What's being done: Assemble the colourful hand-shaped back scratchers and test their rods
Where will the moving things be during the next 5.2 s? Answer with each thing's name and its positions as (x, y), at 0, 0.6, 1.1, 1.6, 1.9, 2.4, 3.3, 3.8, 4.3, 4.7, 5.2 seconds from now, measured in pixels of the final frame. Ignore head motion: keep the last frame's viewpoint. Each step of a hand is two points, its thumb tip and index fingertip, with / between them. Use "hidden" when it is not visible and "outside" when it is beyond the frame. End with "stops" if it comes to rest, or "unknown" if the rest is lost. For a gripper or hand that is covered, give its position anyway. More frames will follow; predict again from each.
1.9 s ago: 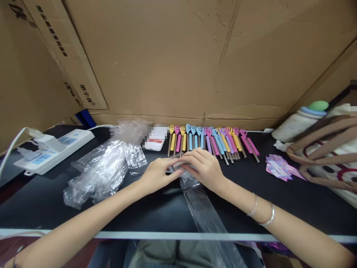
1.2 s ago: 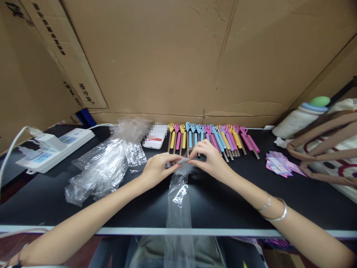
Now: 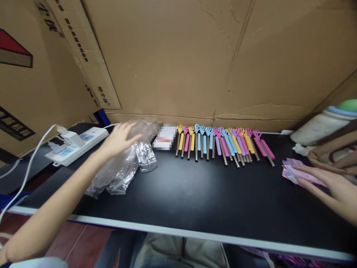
pile of clear plastic bags: (123, 160) (113, 147) (96, 150) (93, 153) stops
pile of pink paper labels: (298, 173) (298, 173) (300, 173) (297, 185) (290, 187) (282, 188) (157, 178) (138, 142) (135, 140) (141, 140) (141, 140)
left hand: (141, 134)/(136, 123) (127, 144)/(129, 135) (123, 140)/(126, 129) (125, 150)/(129, 144) (130, 149)/(135, 139) (131, 153)/(138, 144) (125, 158)/(131, 152) (116, 151)/(123, 147) (113, 150)/(120, 145) (133, 153)/(141, 150) (198, 176)/(197, 174)

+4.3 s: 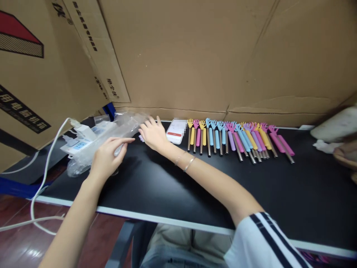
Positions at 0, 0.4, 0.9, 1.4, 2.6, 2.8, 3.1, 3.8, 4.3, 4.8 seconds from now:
left hand: (127, 145)/(133, 140) (147, 148)/(154, 145) (213, 172)/(211, 171) (203, 172)/(210, 173) stops
right hand: (139, 130)/(142, 128) (209, 173)/(205, 173) (223, 174)/(220, 175) (223, 176)/(217, 175) (222, 177)/(216, 174) (222, 177)/(216, 174) (222, 177)/(215, 174) (222, 177)/(215, 174) (223, 178)/(216, 174) (224, 180)/(216, 174)

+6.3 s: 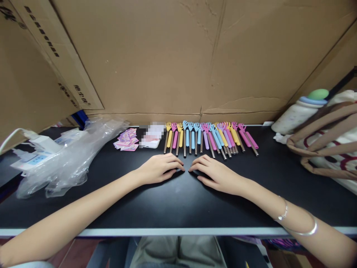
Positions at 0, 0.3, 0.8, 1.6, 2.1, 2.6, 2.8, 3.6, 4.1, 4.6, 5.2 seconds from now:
metal scratcher rod with pink claw: (249, 140) (249, 140) (249, 140) (249, 140) (249, 140) (249, 140) (249, 140) (248, 140) (254, 139) (261, 137) (230, 125)
pink handle grip: (252, 141) (252, 141) (252, 141) (252, 141) (252, 141) (252, 141) (252, 141) (251, 139) (259, 138) (267, 137) (238, 127)
right hand: (200, 176)/(190, 173) (199, 176)/(190, 173) (198, 177)/(189, 173) (199, 179)/(190, 173) (199, 177)/(190, 173) (221, 148)/(214, 148) (250, 124)/(244, 125) (247, 139)/(248, 138) unknown

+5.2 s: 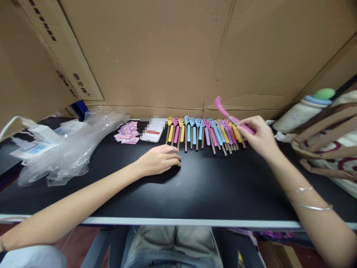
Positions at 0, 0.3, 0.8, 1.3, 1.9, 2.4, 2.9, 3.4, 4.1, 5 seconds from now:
metal scratcher rod with pink claw: (234, 121) (186, 157) (186, 158) (180, 157) (170, 144) (169, 147) (167, 150) (169, 146) (167, 144) (166, 143)
pink handle grip: (242, 124) (201, 151) (204, 152) (205, 154) (236, 129) (230, 133) (228, 137) (215, 146) (214, 145) (211, 144)
left hand: (175, 164)/(180, 165) (185, 157)/(187, 155) (195, 162)/(197, 154) (184, 160)/(185, 156) (167, 146)/(172, 141) (167, 149)/(171, 146) (168, 152)/(170, 149) (169, 148)/(169, 143) (169, 146)/(170, 142) (169, 145)/(167, 143)
right hand: (236, 127)/(237, 125) (202, 158)/(200, 156) (201, 159)/(202, 158) (204, 158)/(203, 155) (231, 125)/(232, 132) (223, 132)/(226, 134) (228, 127)/(227, 134) (214, 142)/(221, 143) (215, 143)/(218, 143) (212, 146)/(212, 143)

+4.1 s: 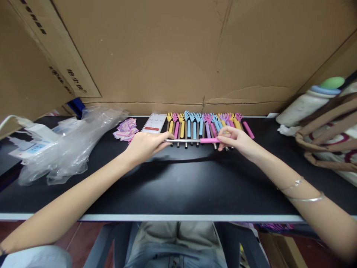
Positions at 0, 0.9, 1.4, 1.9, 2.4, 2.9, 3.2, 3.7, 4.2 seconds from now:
pink handle grip: (215, 140) (213, 139) (212, 141) (211, 147) stops
left hand: (169, 142)/(170, 138) (169, 141)/(167, 139) (168, 143)/(167, 142) (168, 146)/(164, 145) (171, 146)/(168, 145) (174, 148)/(170, 145) (174, 148)/(170, 145) (172, 146)/(171, 143) (172, 147)/(168, 146)
right hand: (216, 138)/(220, 138) (213, 141)/(213, 138) (211, 144)/(211, 141) (211, 147)/(210, 147) (212, 144)/(209, 148) (210, 150)/(210, 147) (209, 151)/(209, 147) (211, 148)/(210, 144) (210, 149)/(209, 148)

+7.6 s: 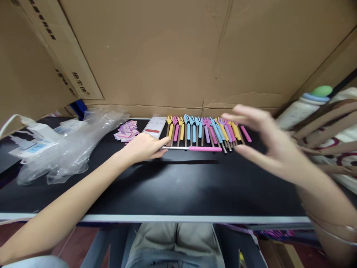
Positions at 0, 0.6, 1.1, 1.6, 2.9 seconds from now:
left hand: (165, 148)/(164, 144) (166, 149)/(166, 145) (166, 149)/(166, 145) (169, 146)/(168, 142) (173, 150)/(171, 148)
right hand: (230, 149)/(225, 120) (211, 156)/(203, 143) (206, 154)/(198, 141) (208, 147)/(204, 143) (201, 151)/(201, 149)

